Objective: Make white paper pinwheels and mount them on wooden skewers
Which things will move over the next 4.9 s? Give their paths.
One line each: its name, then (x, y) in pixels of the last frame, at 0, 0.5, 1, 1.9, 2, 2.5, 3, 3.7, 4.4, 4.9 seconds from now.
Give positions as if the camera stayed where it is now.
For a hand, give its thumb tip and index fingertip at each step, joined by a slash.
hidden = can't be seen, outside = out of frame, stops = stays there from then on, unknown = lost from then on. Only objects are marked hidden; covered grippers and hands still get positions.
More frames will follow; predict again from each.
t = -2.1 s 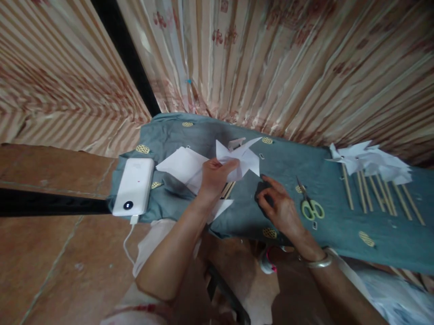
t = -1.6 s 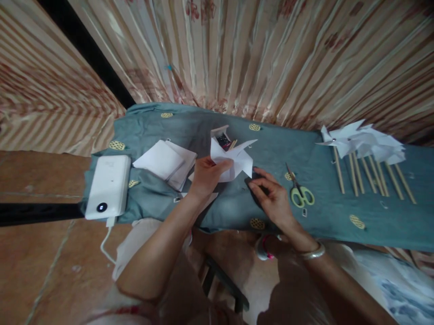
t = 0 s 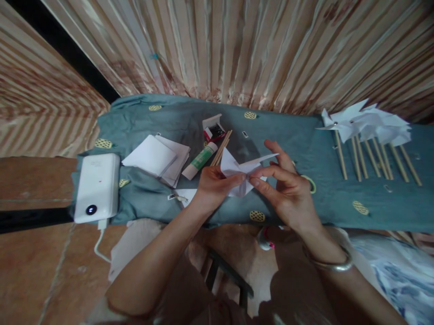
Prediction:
right hand: (252, 179)/(251, 180) (251, 178)/(250, 180) (251, 179)/(250, 180) (250, 178)/(253, 177) (249, 177)/(257, 172) (252, 180)/(259, 153) (248, 176)/(256, 153) (245, 177)/(252, 157) (244, 178)/(248, 163) (247, 180)/(249, 165)

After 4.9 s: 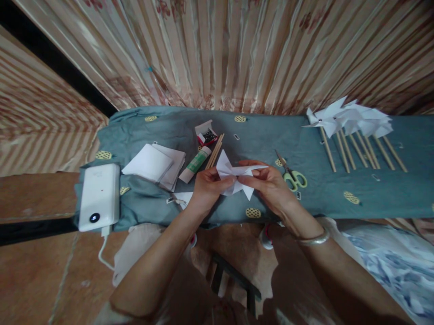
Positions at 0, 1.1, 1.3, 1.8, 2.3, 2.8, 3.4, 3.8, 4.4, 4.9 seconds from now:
white paper pinwheel: (235, 177) (243, 185) (243, 184) (249, 182) (279, 174) (309, 172) (288, 233) (262, 230) (258, 217) (256, 214)
wooden skewer: (214, 153) (214, 153) (214, 153) (214, 153) (212, 152) (229, 156) (253, 242) (247, 233) stops
left hand: (241, 179)/(234, 174) (249, 187)/(240, 180) (250, 187)/(240, 181) (248, 180)/(242, 174) (213, 167)/(215, 166) (228, 160)/(232, 157) (263, 233)/(258, 230) (253, 227)/(251, 229) (250, 229)/(252, 233) (249, 230)/(251, 233)
right hand: (237, 178)/(239, 165) (242, 185)/(245, 168) (244, 187)/(246, 170) (253, 186)/(252, 173) (283, 177)/(279, 170) (314, 177)/(308, 165) (298, 235)/(295, 219) (274, 231)/(263, 223) (268, 214)/(261, 206) (267, 215)/(260, 206)

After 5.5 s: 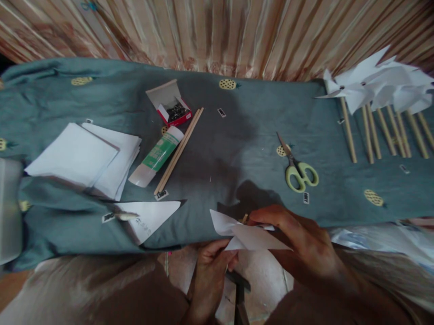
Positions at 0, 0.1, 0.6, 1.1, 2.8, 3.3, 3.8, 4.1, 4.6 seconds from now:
white paper pinwheel: (245, 235) (245, 238) (245, 234) (239, 223) (236, 215) (258, 224) (254, 161) (244, 163) (234, 164)
wooden skewer: (231, 255) (230, 256) (230, 255) (229, 267) (238, 311) (219, 287) (228, 190) stops
left hand: (235, 248)/(239, 250) (236, 247)/(239, 251) (235, 246)/(238, 252) (240, 247)/(239, 250) (258, 300)/(244, 263) (251, 261)/(238, 247) (217, 161)/(221, 150) (253, 172)/(243, 157) (244, 174)/(232, 158)
right hand: (259, 236)/(250, 224) (261, 237)/(250, 224) (258, 231)/(249, 220) (247, 219)/(246, 208) (234, 222)/(234, 211) (270, 245)/(256, 194) (258, 164)/(253, 146) (245, 167)/(245, 148) (236, 171)/(236, 152)

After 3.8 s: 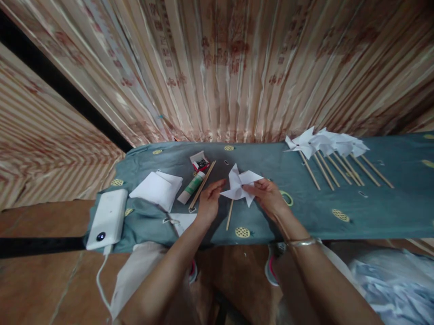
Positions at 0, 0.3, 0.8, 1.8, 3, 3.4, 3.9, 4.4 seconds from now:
white paper pinwheel: (241, 186) (236, 187) (232, 187) stops
small metal thumbtack: hidden hidden hidden (230, 187) (234, 192) (248, 189) (253, 183) (236, 188)
left hand: (224, 187)/(227, 182) (238, 189)/(236, 184) (235, 191)/(231, 185) (232, 188)/(228, 187) (236, 193)/(233, 190) (230, 189)/(228, 185) stops
right hand: (242, 186)/(242, 179) (236, 188)/(238, 180) (232, 190)/(234, 183) (245, 184)/(251, 178) (235, 195)/(236, 196) (249, 190)/(249, 190) (254, 183)/(253, 185) (236, 188)/(239, 187)

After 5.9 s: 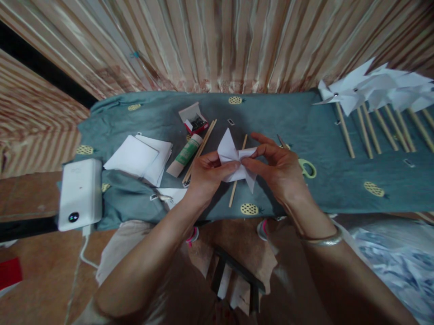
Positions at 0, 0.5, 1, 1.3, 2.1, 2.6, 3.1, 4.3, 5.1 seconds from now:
white paper pinwheel: (238, 161) (238, 161) (235, 159) (230, 152) (230, 153) (233, 153) (234, 155) (233, 154) (238, 161)
left hand: (245, 163)/(238, 159) (244, 163)/(239, 157) (239, 160)/(236, 155) (233, 155)/(229, 152) (234, 156)/(231, 151) (237, 156)/(232, 150) (239, 158)/(234, 151) (236, 158)/(233, 154) (245, 162)/(238, 158)
right hand: (243, 160)/(248, 161) (243, 160)/(249, 162) (243, 159)/(246, 159) (237, 166)/(241, 167) (237, 166)/(240, 170) (239, 162)/(241, 167) (240, 162)/(243, 167) (239, 162)/(242, 167) (241, 165)/(249, 146)

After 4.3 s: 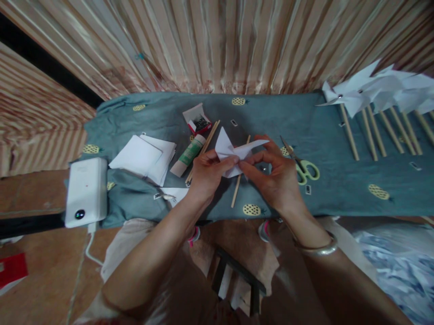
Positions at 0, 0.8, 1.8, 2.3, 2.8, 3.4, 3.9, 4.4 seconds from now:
white paper pinwheel: (236, 155) (242, 162) (241, 162) (241, 164) (224, 152) (229, 156) (237, 159) (246, 167)
small metal thumbtack: hidden hidden hidden hidden (264, 169) (262, 169) (272, 168) (254, 171)
left hand: (240, 159)/(237, 155) (249, 163)/(242, 159) (245, 166)/(242, 159) (245, 169)/(240, 168) (226, 154)/(222, 152) (233, 158)/(228, 156) (239, 161)/(234, 161) (254, 170)/(247, 167)
right hand: (242, 163)/(245, 167) (245, 166)/(252, 147) (243, 166)/(249, 151) (242, 168)/(248, 153) (271, 166)/(268, 166) (267, 170)/(259, 173) (273, 171)/(272, 170) (257, 173)/(256, 171)

